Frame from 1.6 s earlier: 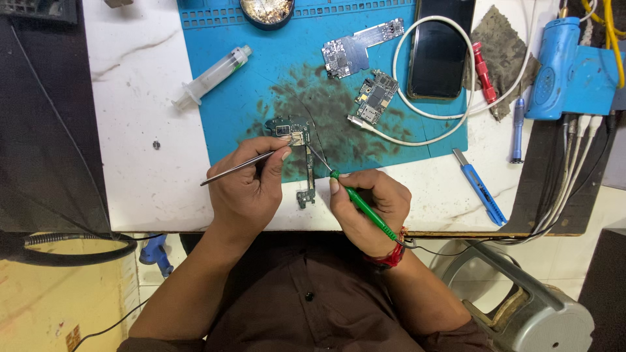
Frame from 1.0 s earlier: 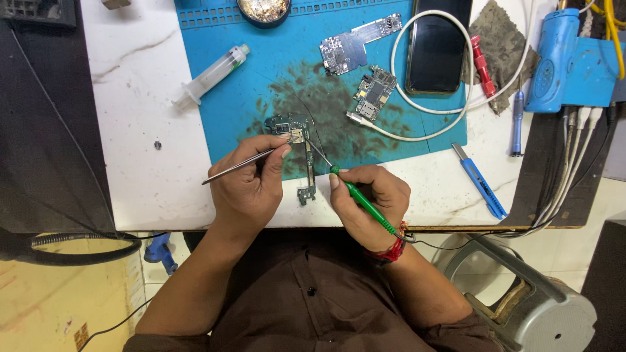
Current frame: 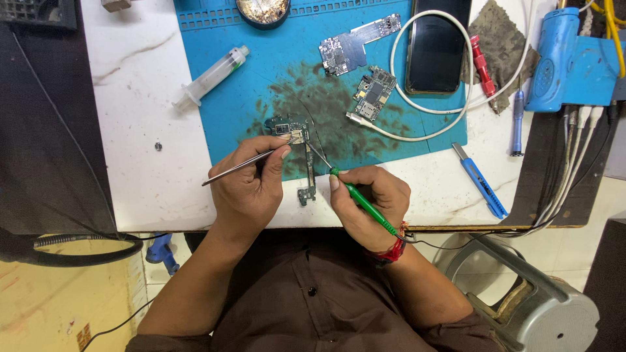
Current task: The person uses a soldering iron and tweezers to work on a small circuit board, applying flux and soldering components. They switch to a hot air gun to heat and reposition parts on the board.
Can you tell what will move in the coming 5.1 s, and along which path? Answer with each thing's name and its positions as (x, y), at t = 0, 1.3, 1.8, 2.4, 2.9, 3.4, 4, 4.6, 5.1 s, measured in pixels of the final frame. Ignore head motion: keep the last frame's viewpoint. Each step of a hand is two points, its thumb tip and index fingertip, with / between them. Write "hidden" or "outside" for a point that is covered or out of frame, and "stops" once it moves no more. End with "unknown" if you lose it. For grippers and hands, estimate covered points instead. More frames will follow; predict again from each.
green-handled soldering iron: (356, 196) (356, 197) (359, 197) (358, 197) (357, 196) (357, 196) (357, 195) (369, 186) (369, 185)
right hand: (336, 179)/(344, 177) (335, 180)/(343, 180) (340, 180)/(349, 178) (339, 180)/(347, 180) (338, 179)/(346, 179) (337, 179)/(345, 177) (336, 176)/(344, 174) (349, 173)/(356, 167) (348, 174)/(356, 170)

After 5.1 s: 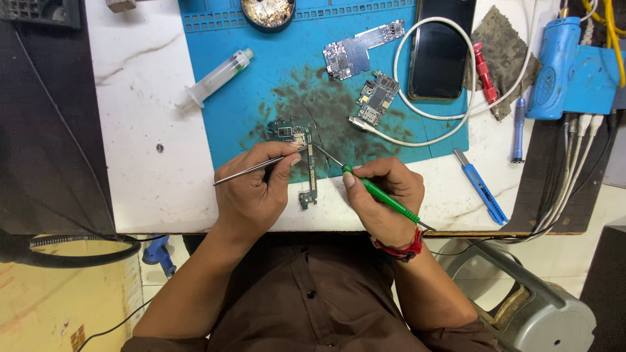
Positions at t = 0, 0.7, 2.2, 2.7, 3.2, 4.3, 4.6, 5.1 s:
green-handled soldering iron: (372, 189) (373, 186) (381, 199) (366, 193) stops
metal tweezers: (257, 166) (258, 168) (244, 163) (255, 162) stops

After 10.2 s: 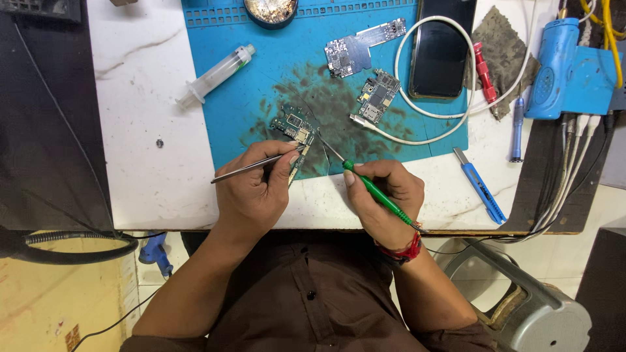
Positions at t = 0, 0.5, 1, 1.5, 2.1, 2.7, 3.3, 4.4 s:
metal tweezers: (256, 163) (251, 163) (271, 158) (272, 156) (272, 155) (271, 155) (265, 153) (265, 154)
left hand: (296, 153)/(289, 146) (295, 151)/(291, 141) (308, 142)/(304, 133) (309, 141)/(304, 133) (309, 141)/(304, 132) (309, 140)/(304, 132) (304, 140)/(300, 133) (304, 140)/(300, 133)

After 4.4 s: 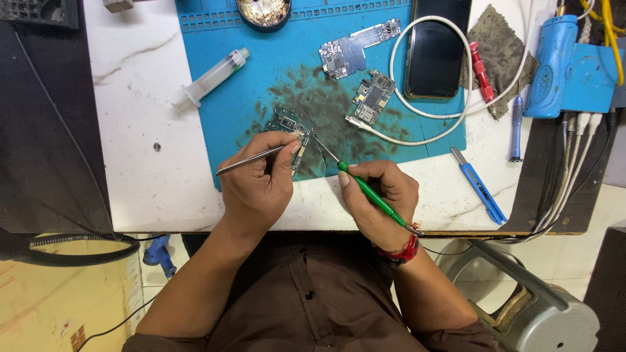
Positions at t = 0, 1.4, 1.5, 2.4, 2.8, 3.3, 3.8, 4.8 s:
green-handled soldering iron: (365, 187) (390, 192) (389, 194) (342, 184) (342, 178) (371, 189) (359, 193) (358, 192)
metal tweezers: (258, 156) (260, 207) (265, 211) (233, 137) (224, 146) (250, 153) stops
L-shaped green circuit board: (294, 139) (302, 142) (303, 146) stops
left hand: (297, 143)/(292, 136) (302, 201)/(306, 192) (308, 208)/(313, 199) (270, 125)/(265, 122) (265, 130)/(260, 132) (291, 143)/(286, 137) stops
right hand: (347, 176)/(354, 170) (372, 173)/(381, 169) (372, 179)/(379, 173) (311, 190)/(328, 159) (320, 180)/(327, 155) (353, 171)/(357, 165) (339, 179)/(349, 176) (337, 177)/(349, 176)

